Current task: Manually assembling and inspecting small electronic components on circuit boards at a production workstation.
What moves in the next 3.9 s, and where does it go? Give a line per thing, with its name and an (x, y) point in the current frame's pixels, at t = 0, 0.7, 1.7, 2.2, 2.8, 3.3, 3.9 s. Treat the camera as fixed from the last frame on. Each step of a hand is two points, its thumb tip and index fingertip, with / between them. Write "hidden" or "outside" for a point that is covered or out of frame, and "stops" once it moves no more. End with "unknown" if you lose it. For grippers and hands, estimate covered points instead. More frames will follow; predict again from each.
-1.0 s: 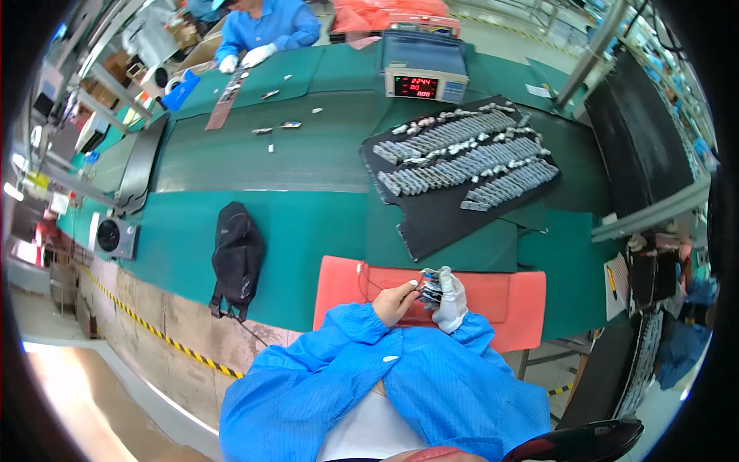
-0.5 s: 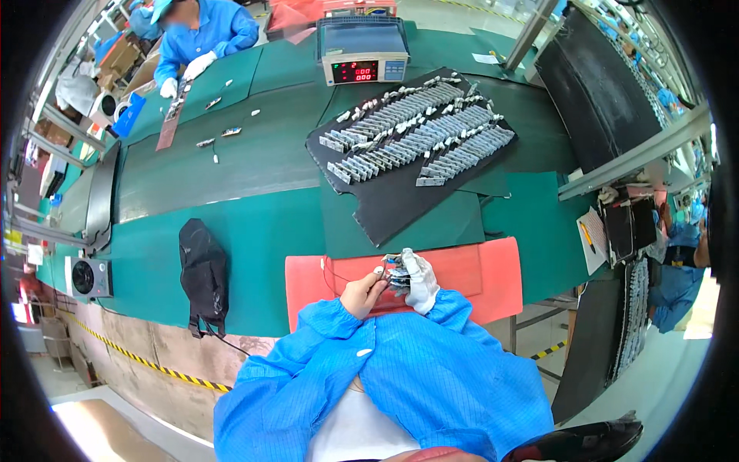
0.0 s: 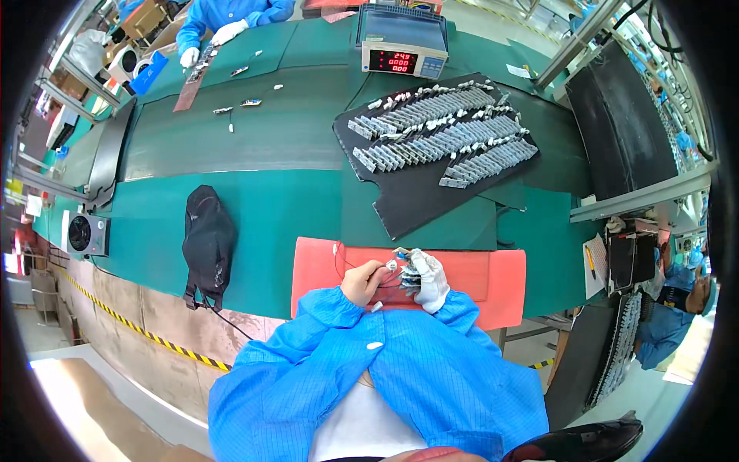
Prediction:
left hand: (385, 269)/(385, 266) (377, 275)/(382, 271) outside unknown
right hand: (418, 250)/(400, 255) (416, 258)/(404, 259) (420, 250)/(406, 257) (416, 253)/(402, 255) (417, 252)/(402, 254) (419, 256)/(404, 258) (410, 280)/(398, 271)

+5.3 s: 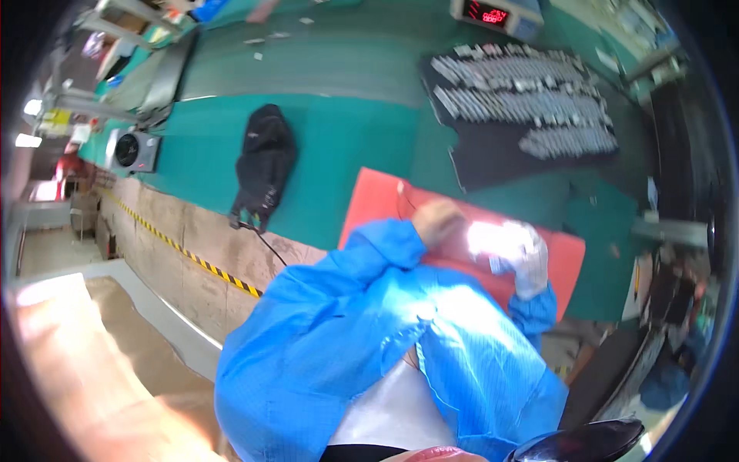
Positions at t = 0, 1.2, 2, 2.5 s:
bunch of small circuit boards with wires: (501, 263) (507, 250) (507, 231) (502, 232)
small circuit board with wire lead: (491, 234) (497, 217) hidden hidden
left hand: (456, 226)/(458, 221) (455, 222)/(465, 216) (403, 126)/(406, 115) (465, 219)/(471, 214)
right hand: (501, 251)/(500, 234) (519, 220)/(504, 228) (525, 224)/(511, 209) (518, 219)/(498, 211)

